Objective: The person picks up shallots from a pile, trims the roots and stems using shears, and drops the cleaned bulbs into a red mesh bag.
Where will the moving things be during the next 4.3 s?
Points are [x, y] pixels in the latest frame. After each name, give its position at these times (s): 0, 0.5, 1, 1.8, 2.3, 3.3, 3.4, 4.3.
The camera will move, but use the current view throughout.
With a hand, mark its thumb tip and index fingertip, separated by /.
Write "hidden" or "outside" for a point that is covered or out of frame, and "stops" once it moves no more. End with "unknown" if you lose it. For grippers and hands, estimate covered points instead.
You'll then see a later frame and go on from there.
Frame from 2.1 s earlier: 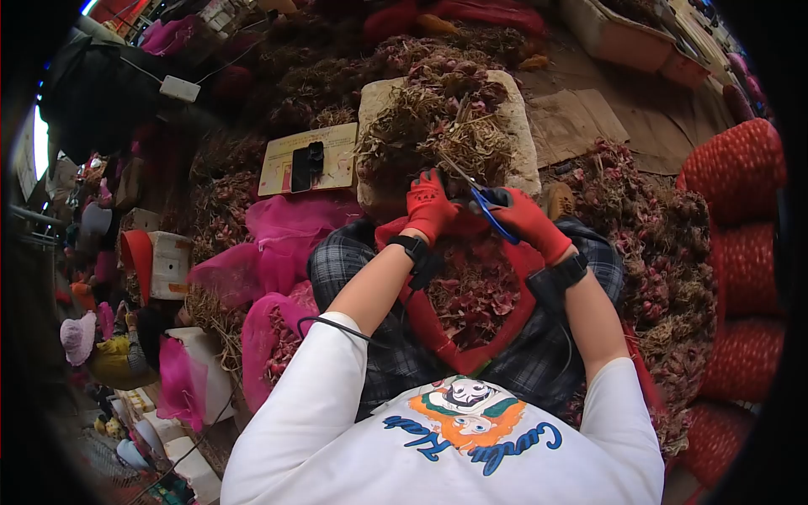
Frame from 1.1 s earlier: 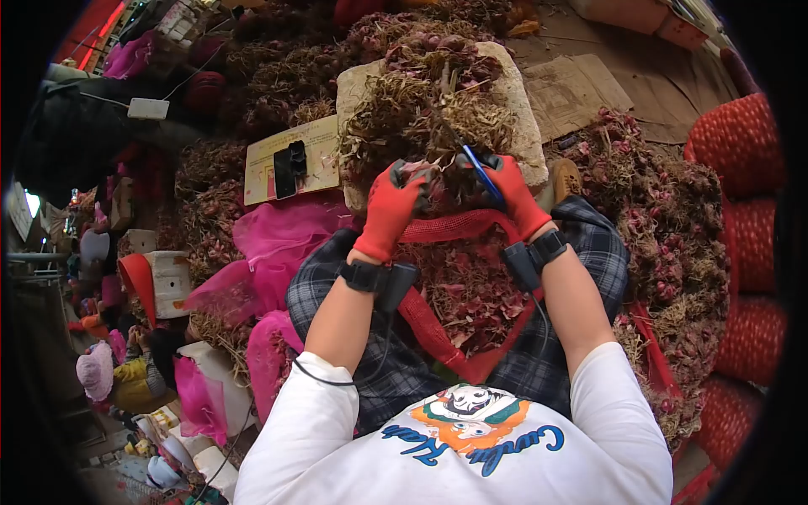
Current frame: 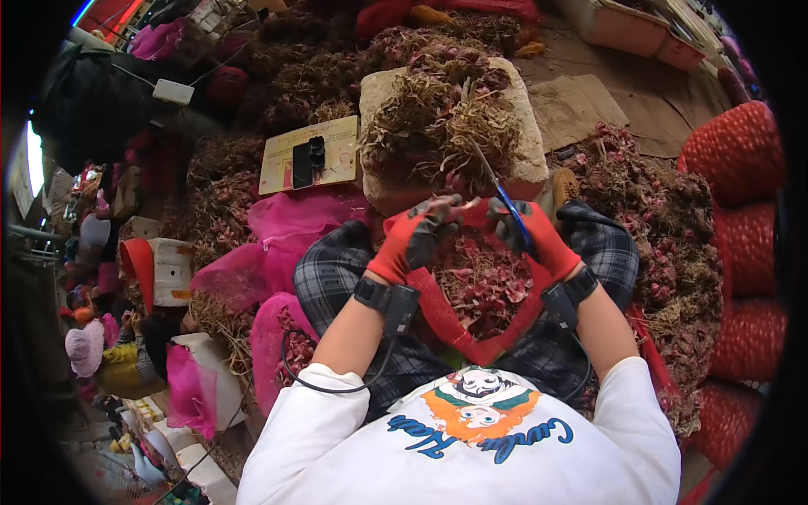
blue-handled shears: [500, 192] [530, 256] [538, 258] [525, 261] [558, 253] [518, 257] [517, 258] [503, 289]
small shallot cluster with dry stems: [447, 205] [466, 243] [463, 236] hidden hidden [496, 285] [491, 281] [473, 261]
left hand: [439, 204]/[452, 199] [469, 249]/[475, 241] [464, 249]/[467, 238] [471, 256]/[474, 251] [491, 245]/[487, 240] [491, 288]/[497, 281] [482, 280]/[490, 275] [473, 276]/[475, 257]
right hand: [498, 209]/[489, 212] [514, 271]/[512, 261] [519, 270]/[517, 257] [513, 287]/[510, 279] [544, 272]/[538, 265] [508, 279]/[503, 271] [510, 281]/[506, 270] [504, 308]/[519, 297]

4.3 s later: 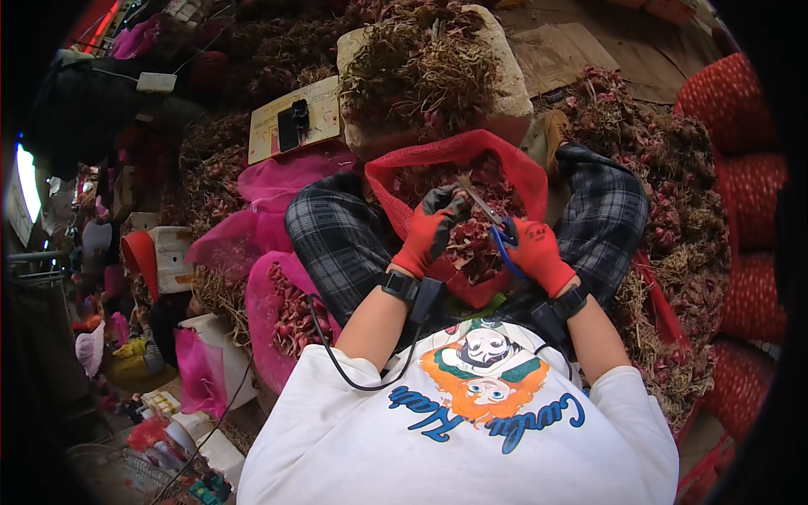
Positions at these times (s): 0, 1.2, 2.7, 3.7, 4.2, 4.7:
small shallot cluster with dry stems: [457, 192] [451, 187] [452, 193] [448, 199] stops
left hand: [458, 207]/[459, 188] [455, 199]/[446, 174] [442, 186]/[455, 194] [436, 188]/[447, 203] stops
right hand: [495, 242]/[511, 231] [494, 242]/[503, 235] [501, 235]/[511, 227] [504, 240]/[515, 223] [511, 245]/[523, 225] [512, 249]/[523, 230]

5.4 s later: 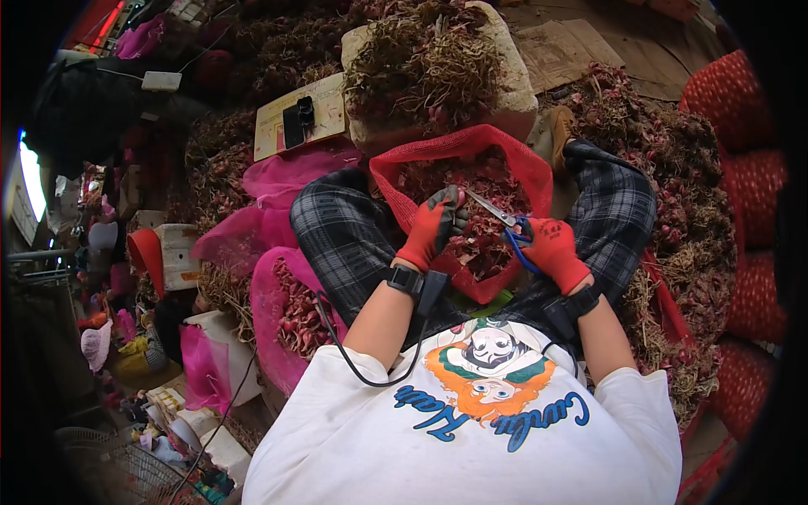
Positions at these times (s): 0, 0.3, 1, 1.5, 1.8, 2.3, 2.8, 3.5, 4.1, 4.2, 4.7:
blue-handled shears: [509, 222] [508, 223] [513, 218] [532, 186] [515, 191] [501, 189] [491, 189] [484, 151] [456, 109] stops
small shallot cluster with dry stems: [458, 197] [460, 191] [464, 191] [457, 198] [481, 204] [257, 265] hidden hidden hidden hidden hidden
left hand: [453, 189]/[457, 200] [456, 197]/[454, 199] [461, 192]/[465, 185] [455, 205]/[456, 193] [474, 215]/[478, 204] [256, 271]/[257, 267] [374, 149]/[365, 141] [403, 90]/[402, 89] [393, 87]/[402, 95] [398, 93]/[401, 96] [400, 96]/[409, 98]
right hand: [509, 239]/[527, 232] [510, 239]/[524, 234] [515, 237]/[528, 225] [516, 207]/[505, 195] [501, 214]/[496, 204] [495, 215]/[505, 201] [492, 220]/[507, 198] [490, 161]/[480, 173] [457, 113]/[451, 124] [458, 117]/[456, 124] [457, 121]/[457, 136]

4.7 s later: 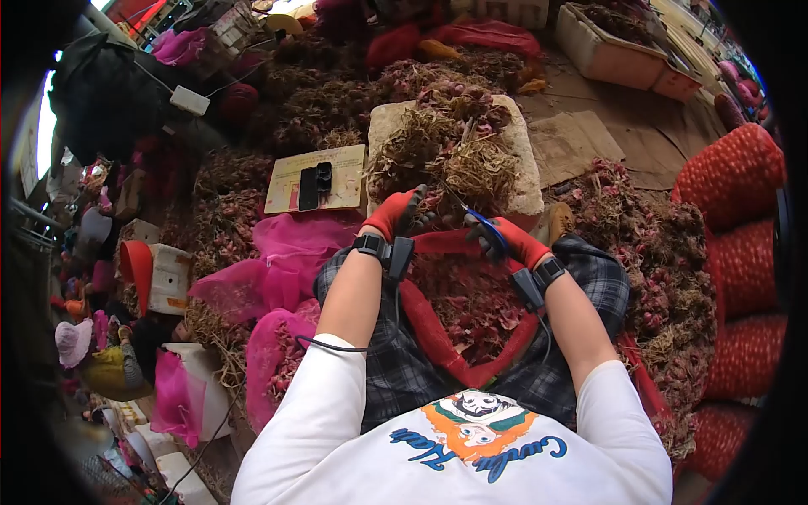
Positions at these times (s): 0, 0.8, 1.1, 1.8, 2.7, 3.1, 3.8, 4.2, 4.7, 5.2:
blue-handled shears: [473, 215] [514, 273] [519, 280] [521, 279] [497, 287] [508, 288] [514, 285] [520, 275] [520, 277] [519, 312]
small shallot cluster with tangled roots: [427, 199] [489, 300] [485, 305] [489, 298] [486, 297] [490, 298] [494, 293] [492, 297] [486, 293] [460, 266]
left hand: [425, 192]/[430, 193] [485, 303]/[495, 292] [476, 317]/[486, 307] [479, 307]/[491, 294] [477, 293]/[484, 283] [483, 299]/[493, 296] [484, 292]/[489, 282] [481, 294]/[489, 281] [478, 296]/[486, 283] [448, 277]/[454, 270]
right hand: [474, 227]/[471, 239] [502, 294]/[500, 281] [505, 297]/[499, 290] [504, 299]/[504, 283] [489, 307]/[487, 302] [493, 298]/[490, 297] [505, 288]/[495, 294] [510, 289]/[502, 287] [504, 293]/[498, 287] [513, 336]/[523, 318]

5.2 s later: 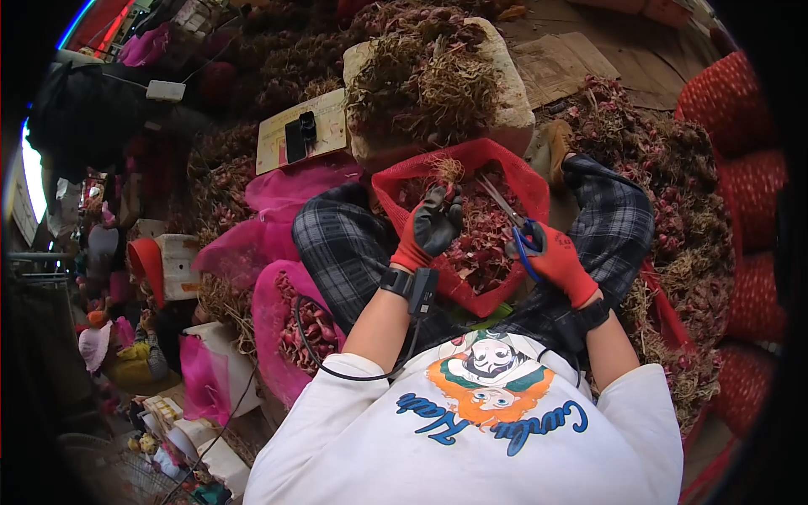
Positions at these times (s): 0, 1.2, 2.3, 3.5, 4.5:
blue-handled shears: [516, 222] [499, 228] [511, 233] [505, 196] [508, 225]
small shallot cluster with tangled roots: [447, 181] [463, 196] [463, 206] [465, 198] [459, 195]
left hand: [436, 194]/[441, 186] [454, 219]/[458, 199] [449, 209]/[460, 198] [463, 200]/[469, 192] [457, 201]/[463, 182]
right hand: [513, 249]/[523, 230] [500, 252]/[512, 238] [519, 252]/[529, 243] [499, 219]/[498, 209] [511, 247]/[518, 234]

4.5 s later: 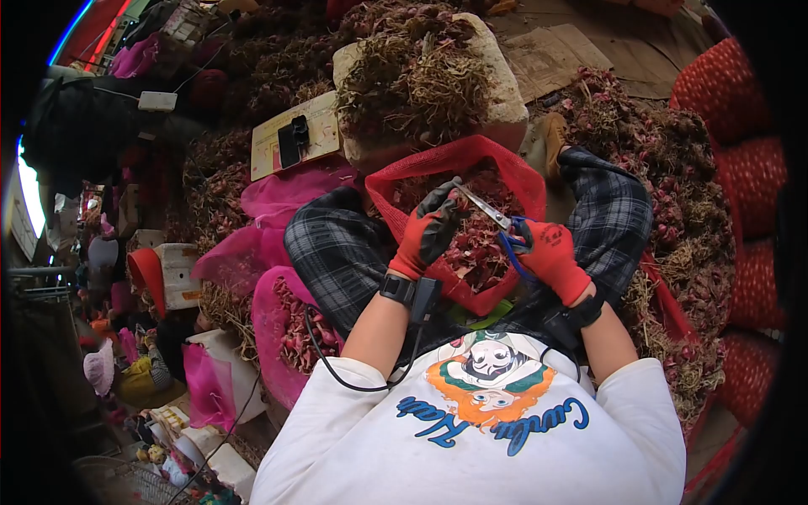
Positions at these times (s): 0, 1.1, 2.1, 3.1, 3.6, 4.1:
blue-handled shears: [504, 223] [512, 221] [506, 218] [488, 197] [494, 189] [481, 201]
small shallot cluster with tangled roots: [453, 194] [452, 197] [451, 198] [470, 208] [472, 211] [468, 226]
left hand: [451, 201]/[457, 181] [442, 196]/[453, 180] [438, 192]/[457, 198] [460, 212]/[467, 203] [462, 211]/[472, 206] [468, 224]/[474, 225]
right hand: [508, 245]/[515, 232] [507, 246]/[519, 227] [506, 240]/[518, 223] [483, 220]/[478, 208] [486, 213]/[479, 200] [482, 222]/[481, 219]

